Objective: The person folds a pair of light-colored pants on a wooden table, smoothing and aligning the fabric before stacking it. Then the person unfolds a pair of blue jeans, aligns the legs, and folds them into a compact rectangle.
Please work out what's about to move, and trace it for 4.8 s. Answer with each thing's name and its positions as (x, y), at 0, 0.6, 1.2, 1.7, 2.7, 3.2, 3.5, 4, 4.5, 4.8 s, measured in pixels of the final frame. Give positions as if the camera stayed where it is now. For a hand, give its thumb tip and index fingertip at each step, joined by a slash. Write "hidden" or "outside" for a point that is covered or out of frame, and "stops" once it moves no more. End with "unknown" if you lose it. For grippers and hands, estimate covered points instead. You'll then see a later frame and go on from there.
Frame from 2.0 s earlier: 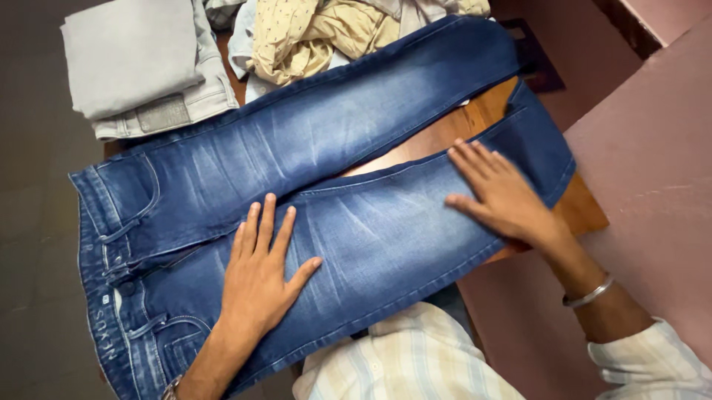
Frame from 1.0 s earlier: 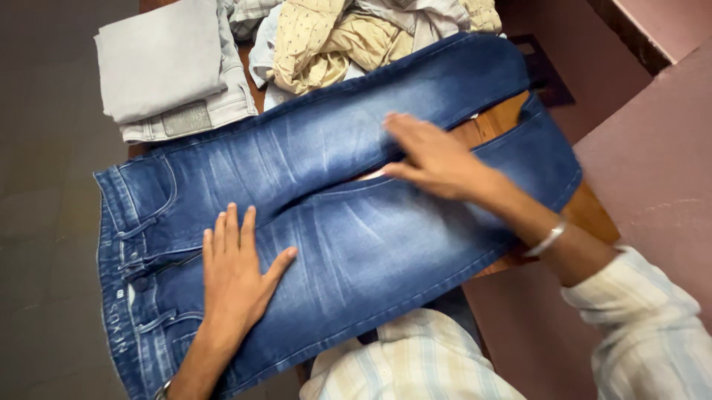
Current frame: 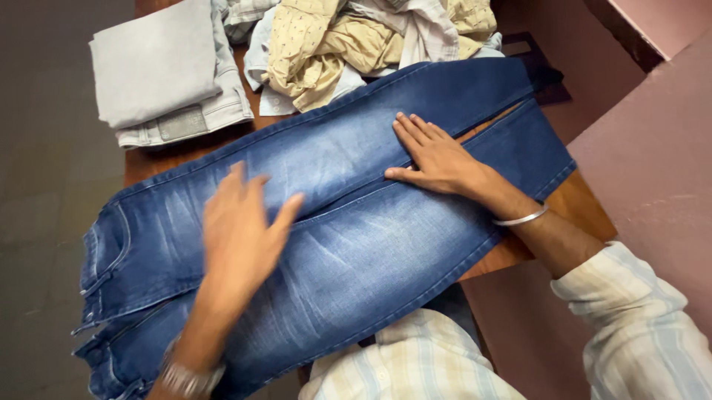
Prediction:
blue jeans: (314, 224) (318, 217) stops
left hand: (295, 204)/(261, 181) (339, 151)/(307, 121) (340, 152)/(310, 118) (341, 152)/(311, 117) (336, 150)/(301, 118) (338, 150)/(303, 118) unknown
right hand: (389, 174)/(398, 121) (391, 127)/(398, 88) (456, 91)/(455, 86) (465, 109)/(459, 101) (467, 65)/(505, 46) (396, 102)/(424, 60) (416, 93)/(448, 51) (428, 78)/(467, 38) (385, 130)/(400, 87) (415, 107)/(438, 69)

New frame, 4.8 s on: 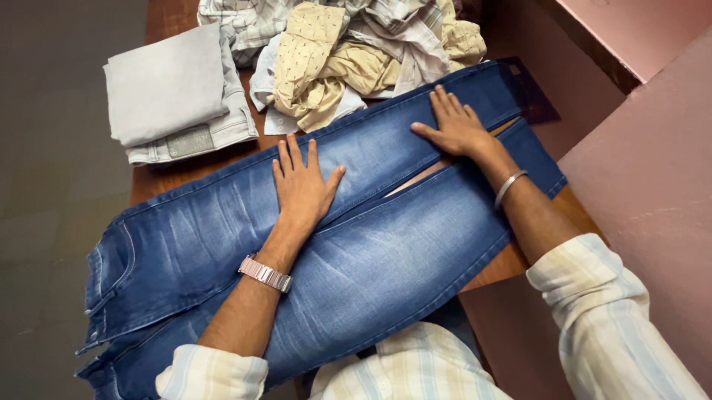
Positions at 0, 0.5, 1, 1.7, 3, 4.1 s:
right hand: (413, 126)/(433, 91) (460, 99)/(496, 78) (384, 138)/(390, 96) (404, 130)/(419, 92) (367, 170)/(369, 126) (353, 204)/(337, 158)

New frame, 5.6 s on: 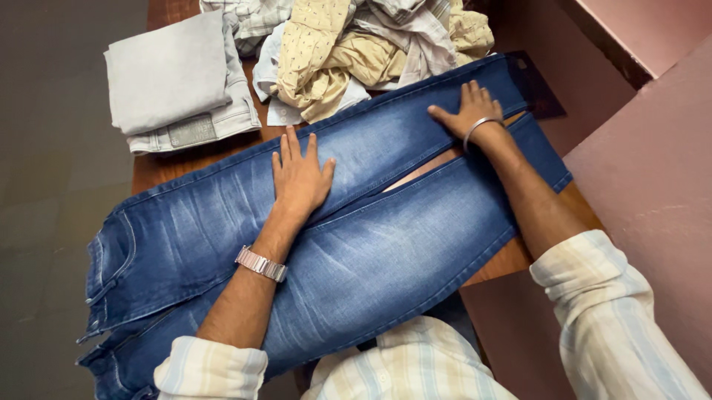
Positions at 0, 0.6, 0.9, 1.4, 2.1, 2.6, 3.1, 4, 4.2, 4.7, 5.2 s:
blue jeans: (327, 221) (330, 220) (331, 220) (305, 209) (317, 183) (318, 222) (327, 223) (317, 193) (325, 191) (330, 197) (325, 200)
left hand: (334, 161)/(310, 134) (194, 180)/(172, 168) (146, 232)/(125, 212) (96, 173)/(57, 169) (80, 260)/(74, 240) (87, 329)/(61, 317) (86, 307)/(81, 313) (47, 239)/(23, 252) (70, 241)/(42, 258) (261, 175)/(255, 167) (254, 159)/(256, 139)
right hand: (430, 110)/(468, 81) (482, 83)/(480, 58) (491, 71)/(495, 59) (519, 40)/(524, 27) (569, 93)/(566, 84) (578, 116)/(573, 116) (489, 150)/(487, 135) (496, 75)/(512, 87) (490, 78)/(507, 84) (330, 195)/(321, 168) (327, 219)/(311, 168)

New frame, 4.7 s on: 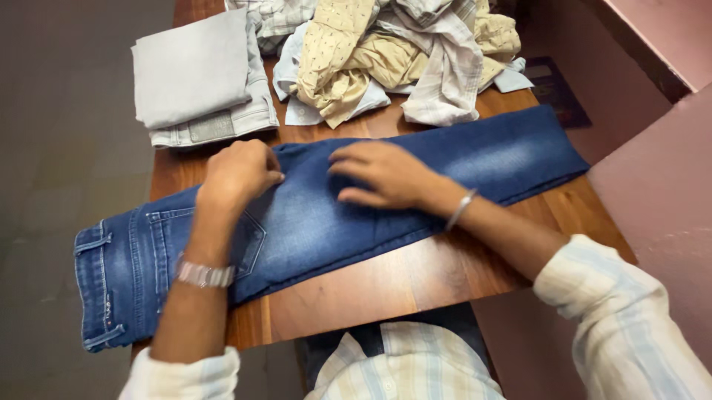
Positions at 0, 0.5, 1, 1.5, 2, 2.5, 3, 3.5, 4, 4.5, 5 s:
left hand: (279, 174)/(273, 166) (272, 158)/(275, 138) (315, 170)/(301, 157) (339, 188)/(309, 148) (334, 178)/(325, 148) (343, 187)/(330, 152) (345, 188)/(330, 152) (345, 188)/(330, 152) (349, 190)/(332, 153) (292, 176)/(273, 142) (237, 164)/(230, 164)
right hand: (347, 198)/(339, 170) (343, 221)/(328, 169) (359, 178)/(363, 129) (393, 136)/(402, 101) (357, 181)/(359, 135) (356, 212)/(365, 159) (384, 200)/(398, 151) (440, 169)/(465, 128) (482, 152)/(512, 118) (516, 138)/(559, 113) (400, 172)/(405, 124)

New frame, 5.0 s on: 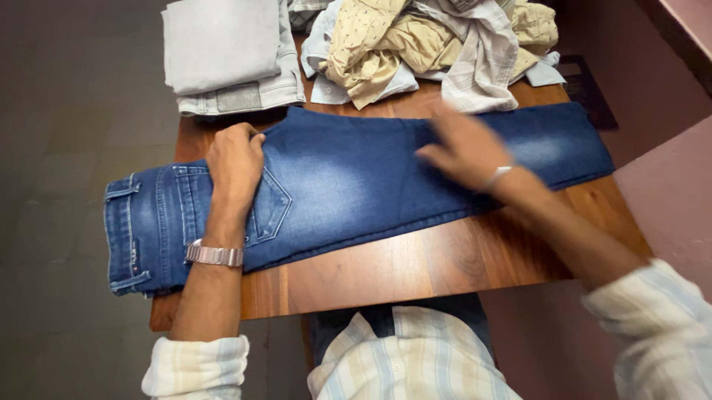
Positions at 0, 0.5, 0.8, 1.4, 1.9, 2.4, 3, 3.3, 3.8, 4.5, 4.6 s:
blue jeans: (373, 178) (373, 179) (376, 177) (376, 177) (376, 177) (351, 204) (327, 223) (323, 223) (314, 225) (278, 242) (278, 243)
left hand: (263, 134)/(256, 135) (257, 129)/(253, 132) (288, 146)/(272, 121) (272, 185)/(219, 144) (230, 188)/(181, 153) (194, 230)/(142, 200) (335, 181)/(330, 150) (386, 158)/(377, 137) (385, 169)/(364, 135) (348, 181)/(330, 148) (348, 182)/(330, 147)
right hand: (427, 155)/(436, 107) (287, 188)/(276, 136) (288, 185)/(278, 132) (310, 181)/(306, 127) (369, 159)/(379, 110) (384, 183)/(399, 133) (361, 202)/(369, 150) (391, 190)/(404, 140) (445, 162)/(462, 119) (476, 153)/(483, 112) (479, 151)/(487, 111)

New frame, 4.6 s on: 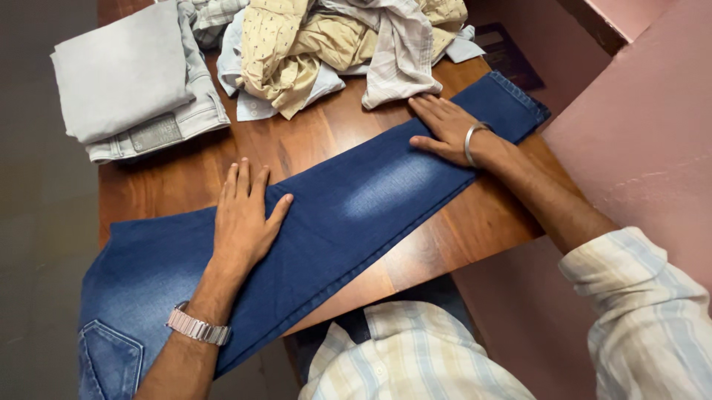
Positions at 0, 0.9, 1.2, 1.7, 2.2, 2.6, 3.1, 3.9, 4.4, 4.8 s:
left hand: (289, 199)/(264, 167) (289, 197)/(264, 168) (289, 197)/(264, 168) (289, 197)/(263, 169) (290, 195)/(265, 163) (396, 210)/(391, 166) (432, 184)/(415, 135) (431, 186)/(435, 148) (397, 124)/(405, 112) (340, 95)/(391, 104)
right hand: (413, 140)/(414, 98) (464, 84)/(488, 59) (474, 77)/(506, 75) (497, 79)/(509, 48) (453, 82)/(461, 58) (496, 60)/(513, 36) (483, 141)/(529, 107) (482, 122)/(482, 115) (478, 138)/(468, 116) (448, 180)/(418, 163)

